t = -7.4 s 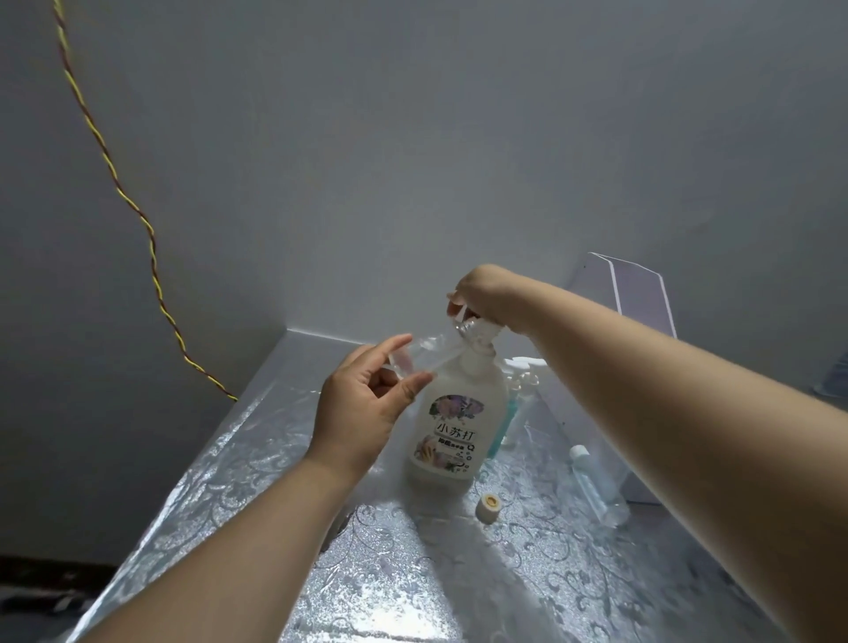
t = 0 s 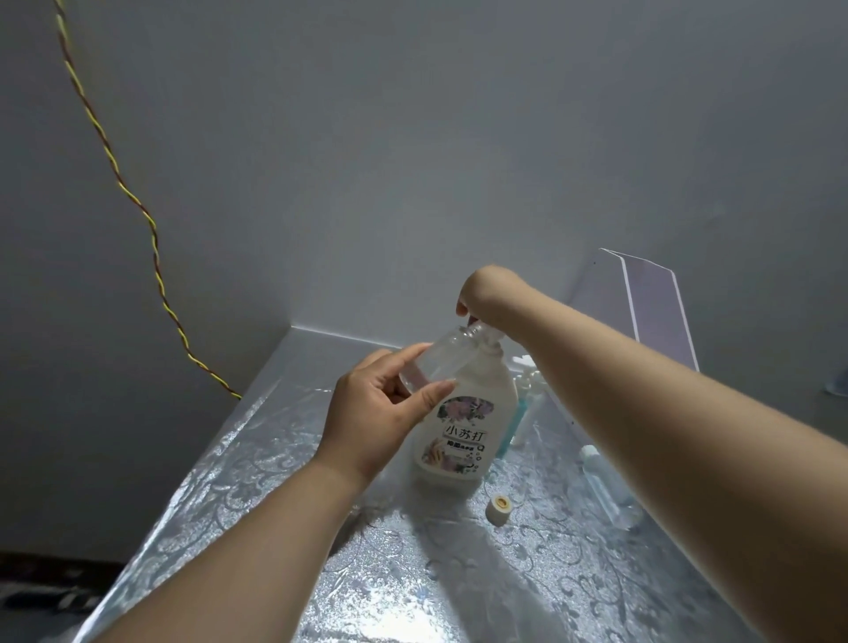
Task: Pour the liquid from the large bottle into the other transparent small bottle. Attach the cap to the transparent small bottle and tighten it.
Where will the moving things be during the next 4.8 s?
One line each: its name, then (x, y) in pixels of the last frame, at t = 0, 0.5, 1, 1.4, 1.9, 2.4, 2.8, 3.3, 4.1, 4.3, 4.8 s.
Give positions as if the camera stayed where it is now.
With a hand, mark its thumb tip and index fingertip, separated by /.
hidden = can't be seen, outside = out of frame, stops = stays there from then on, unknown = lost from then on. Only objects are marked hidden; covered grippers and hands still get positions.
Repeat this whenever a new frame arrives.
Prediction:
small clear bottle: (441, 358) (442, 358) (442, 363) (427, 358) (444, 373) (479, 429) (489, 437) (482, 447) (485, 443) (487, 443) (495, 442)
white cap with yellow top: (498, 509) (498, 509) (498, 509) (498, 509) (498, 509) (504, 514) (559, 402) (516, 417) (525, 415) hidden hidden
left hand: (456, 388)/(442, 348) (458, 385)/(444, 347) (451, 390)/(437, 352) (438, 382)/(428, 343) (467, 401)/(458, 378) (501, 482)/(495, 419) (501, 486)/(499, 434) (484, 481)/(495, 444) (485, 483)/(498, 446) (490, 482)/(502, 443) (495, 480)/(512, 431)

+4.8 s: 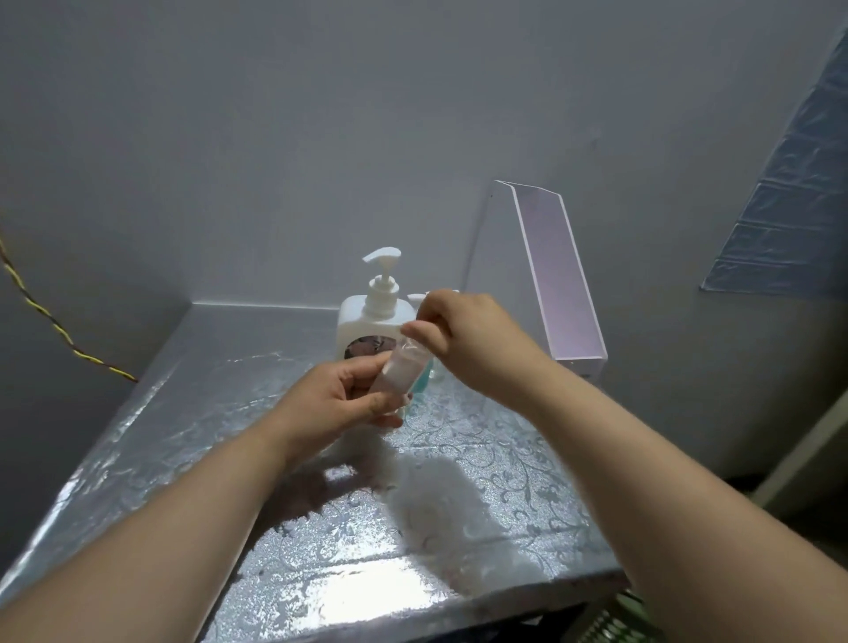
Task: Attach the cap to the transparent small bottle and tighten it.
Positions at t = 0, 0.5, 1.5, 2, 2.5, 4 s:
small clear bottle: (399, 373) (457, 351) (453, 363) stops
small clear bottle: (516, 402) (516, 402) (431, 396) (386, 383) (385, 379) (374, 387)
plain white cap: (501, 374) (501, 374) (452, 365) (420, 349) (423, 350) (434, 358)
left hand: (401, 406)/(414, 360) (401, 409)/(410, 370) (409, 427)/(410, 382) (400, 407)/(391, 381) (393, 400)/(387, 379) (375, 387)/(373, 393)
right hand: (398, 318)/(416, 325) (462, 304)/(475, 307) (431, 413)/(427, 398) (402, 337)/(425, 348) (420, 331)/(424, 347) (439, 370)/(437, 350)

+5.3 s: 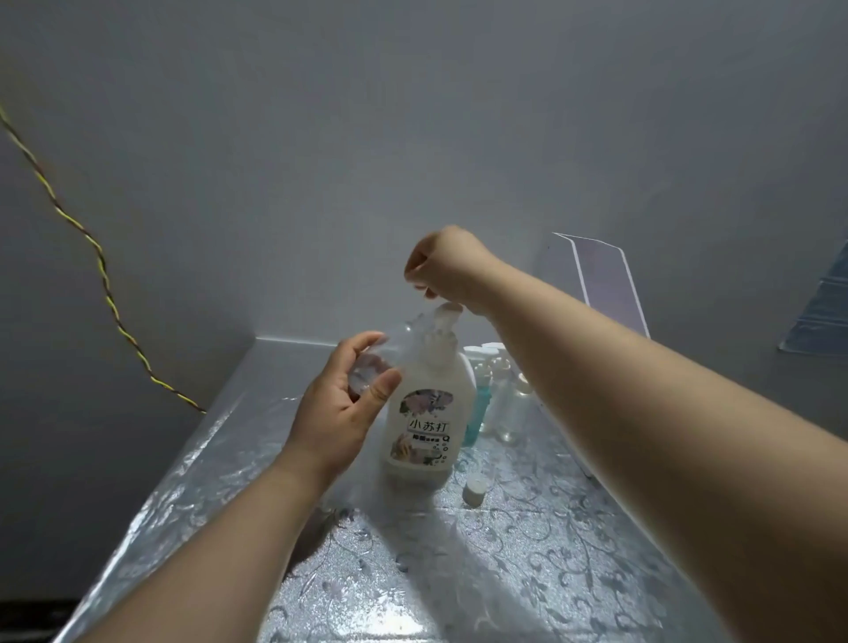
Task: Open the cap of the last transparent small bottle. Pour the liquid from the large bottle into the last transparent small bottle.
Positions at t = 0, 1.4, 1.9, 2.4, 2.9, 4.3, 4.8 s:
left hand: (401, 375)/(389, 335) (406, 379)/(387, 355) (405, 372)/(386, 350) stops
right hand: (419, 272)/(410, 278) (426, 304)/(411, 313) (419, 305)/(414, 308) (413, 301)/(410, 303) (415, 302)/(410, 305) (416, 302)/(414, 303) (419, 299)/(417, 305)

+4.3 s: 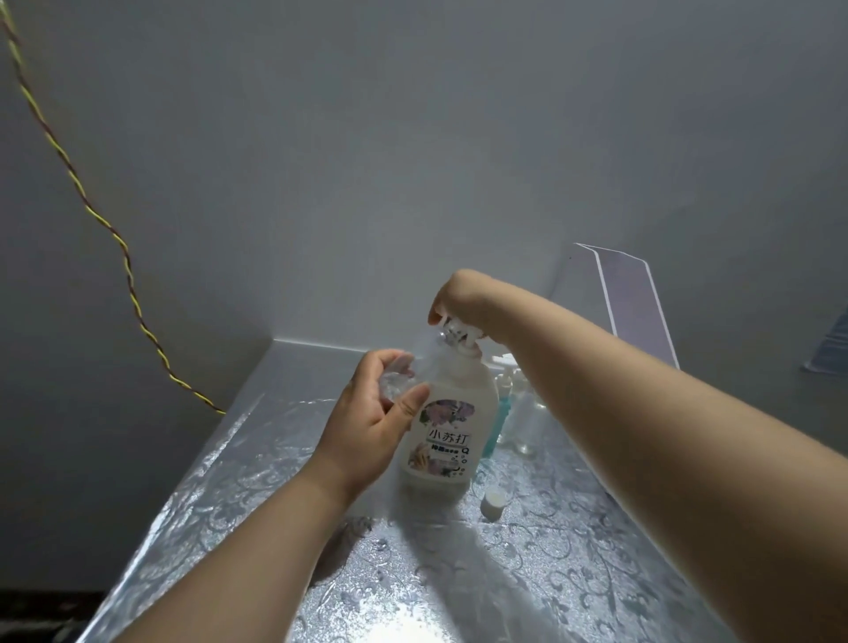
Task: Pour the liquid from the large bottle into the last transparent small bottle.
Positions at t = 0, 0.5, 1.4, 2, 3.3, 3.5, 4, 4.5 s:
left hand: (430, 388)/(413, 361) (430, 388)/(415, 357) (426, 388)/(414, 361) (433, 378)/(415, 352) (425, 389)/(399, 349) stops

